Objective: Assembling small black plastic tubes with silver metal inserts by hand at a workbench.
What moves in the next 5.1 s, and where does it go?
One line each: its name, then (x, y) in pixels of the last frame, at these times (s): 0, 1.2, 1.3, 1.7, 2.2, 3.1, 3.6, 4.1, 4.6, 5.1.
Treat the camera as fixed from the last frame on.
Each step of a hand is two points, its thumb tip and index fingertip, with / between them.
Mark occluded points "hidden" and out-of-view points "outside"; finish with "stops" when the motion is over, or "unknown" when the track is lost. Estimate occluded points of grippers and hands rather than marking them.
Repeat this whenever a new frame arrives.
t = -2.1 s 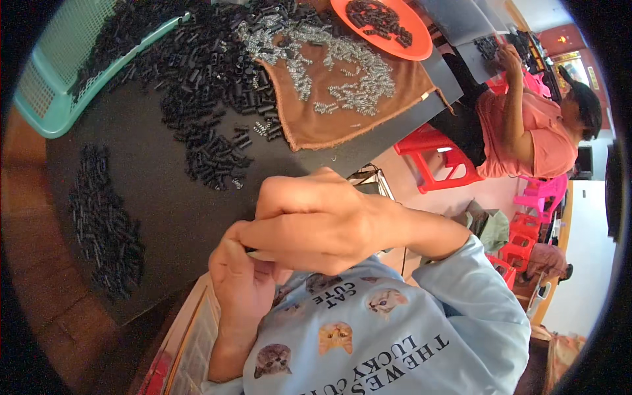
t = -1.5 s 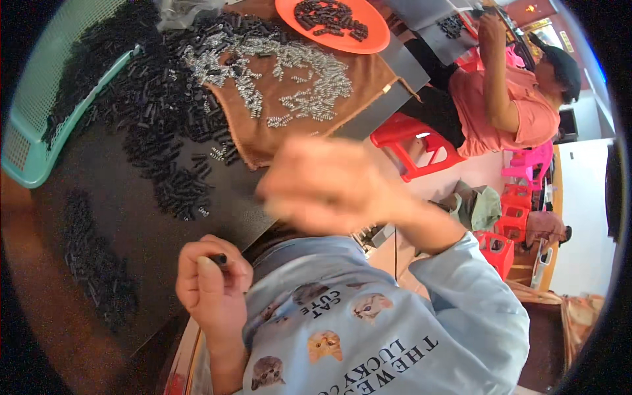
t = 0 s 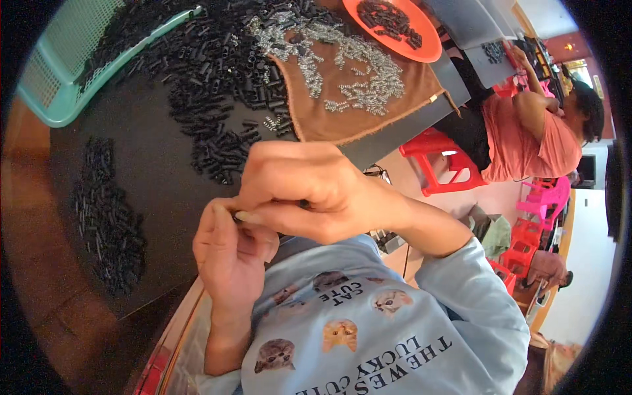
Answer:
black plastic tube: (235, 216) (229, 227) (222, 225) (218, 220) (220, 219) (228, 226) (240, 231) (244, 245) (275, 214) (383, 32)
small silver spring: (238, 216) (233, 228) (226, 225) (221, 220) (224, 218) hidden hidden hidden hidden hidden
small black plastic plug: hidden hidden hidden hidden (222, 210) (229, 228) (241, 243) (253, 257) (276, 222) hidden
left hand: (209, 208)/(244, 206) (203, 220)/(235, 229) (195, 218)/(229, 229) (192, 212)/(222, 216) (193, 213)/(219, 210) (199, 220)/(233, 221) (220, 221)/(248, 225) (213, 239)/(251, 231) (189, 218)/(244, 248) (187, 225)/(241, 250)
right hand: (256, 217)/(249, 209) (244, 124)/(244, 114) (247, 128)/(245, 115) (252, 210)/(243, 194) (251, 202)/(244, 206) (264, 226)/(243, 223) (279, 257)/(280, 239) (262, 256)/(228, 223) (286, 220)/(307, 200) (395, 35)/(402, 26)

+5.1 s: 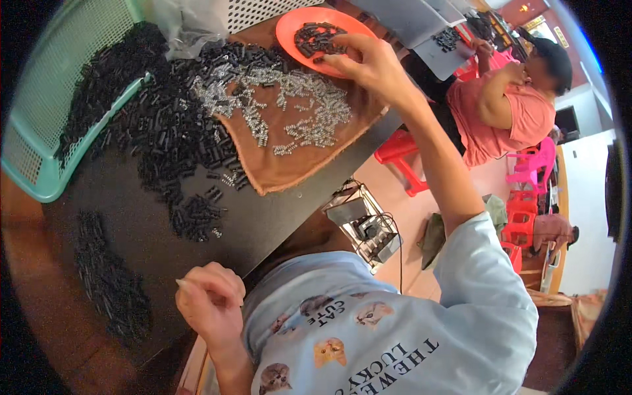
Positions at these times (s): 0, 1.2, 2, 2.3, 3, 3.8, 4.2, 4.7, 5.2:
bunch of black plastic tubes: hidden (124, 285) (147, 268) stops
black plastic tube: hidden hidden (118, 252) (116, 243) (172, 299) (218, 293) (207, 270) (207, 279) (210, 279)
left hand: (174, 280)/(224, 293) (241, 326)/(231, 326) (211, 318)/(207, 319) (210, 314)/(208, 318) (182, 315)/(193, 308) (194, 285)/(215, 285) (194, 273)/(204, 265) (183, 272)/(210, 277) (187, 274)/(213, 277)
right hand: (330, 60)/(338, 47) (148, 307)/(142, 297) (171, 266)/(154, 261) (149, 238)/(135, 236) (194, 290)/(139, 266) (238, 296)/(226, 284) (321, 108)/(313, 100) (296, 120)/(291, 109) (316, 115)/(305, 109)

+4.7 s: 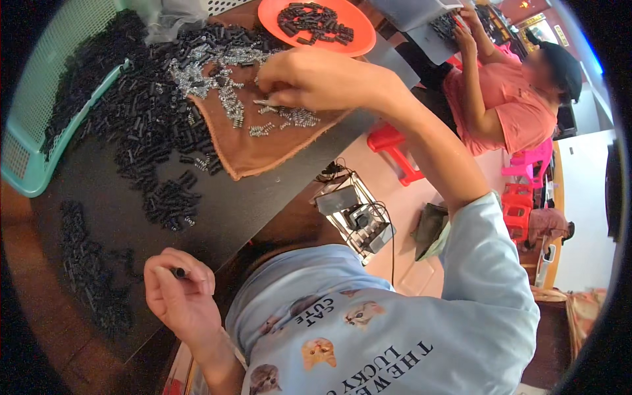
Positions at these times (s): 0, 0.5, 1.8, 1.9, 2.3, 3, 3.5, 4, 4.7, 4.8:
black plastic tube: (178, 273) (181, 273) (169, 270) (167, 271) (164, 278) (186, 295) (153, 290) (152, 295) (152, 288) (155, 287)
small silver spring: hidden (280, 91) (159, 264) (159, 268) (159, 280) (159, 285) (159, 288) (157, 293) (157, 286) (160, 286)
left hand: (153, 265)/(182, 271) (157, 268)/(185, 270) (144, 265)/(171, 261) (143, 266)/(171, 263) (144, 270)/(172, 269) (171, 285)/(188, 286) (135, 287)/(155, 283) (133, 291)/(156, 288) (133, 283)/(158, 285) (135, 281)/(159, 283)
right hand: (276, 100)/(271, 89) (297, 95)/(286, 88) (175, 268)/(166, 267) (175, 268)/(165, 268) (170, 281)/(158, 279) (210, 288)/(201, 281) (164, 211)/(151, 210) (152, 215)/(147, 206) (159, 258)/(146, 259) (166, 267)/(152, 269)

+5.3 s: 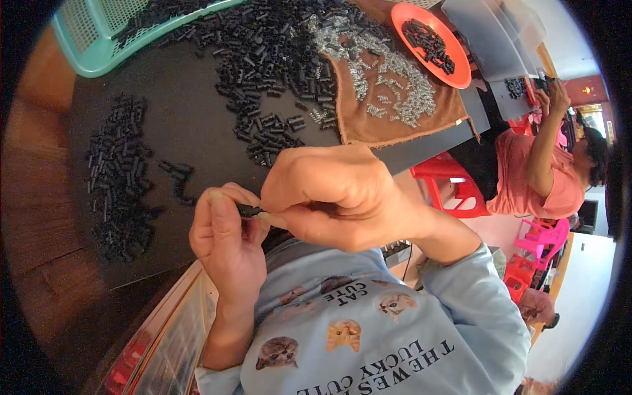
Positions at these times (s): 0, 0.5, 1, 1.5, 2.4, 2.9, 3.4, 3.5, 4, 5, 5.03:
black plastic tube: (245, 210) (254, 213) (260, 211) (270, 221) (329, 182) hidden hidden hidden hidden hidden hidden
small black plastic plug: (257, 210) (266, 215) (276, 215) (277, 223) (327, 191) hidden hidden hidden hidden hidden hidden
left hand: (210, 192)/(240, 206) (221, 196)/(252, 210) (230, 195)/(257, 209) (244, 206)/(264, 216) (188, 202)/(248, 232) (194, 218)/(257, 221) unknown
right hand: (281, 213)/(280, 212) (283, 224)/(290, 223) (285, 228)/(288, 220) (286, 236)/(293, 230) (326, 194)/(353, 176) (439, 55)/(441, 47) (413, 74)/(412, 64) (412, 77)/(412, 67) (396, 73)/(394, 62) (220, 200)/(220, 182) (213, 210)/(213, 190)

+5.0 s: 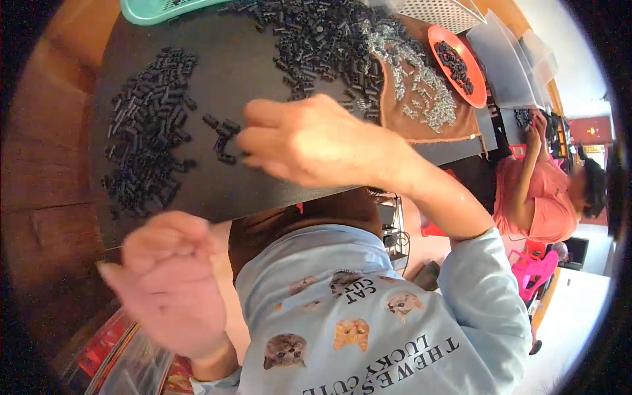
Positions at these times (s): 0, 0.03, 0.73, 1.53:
left hand: (104, 275)/(150, 225) (112, 273)/(163, 228) (301, 264)/(276, 104) (261, 173)/(281, 180)
right hand: (267, 162)/(273, 144) (257, 171)/(264, 150) (276, 159)/(282, 139) (307, 182)/(315, 159)

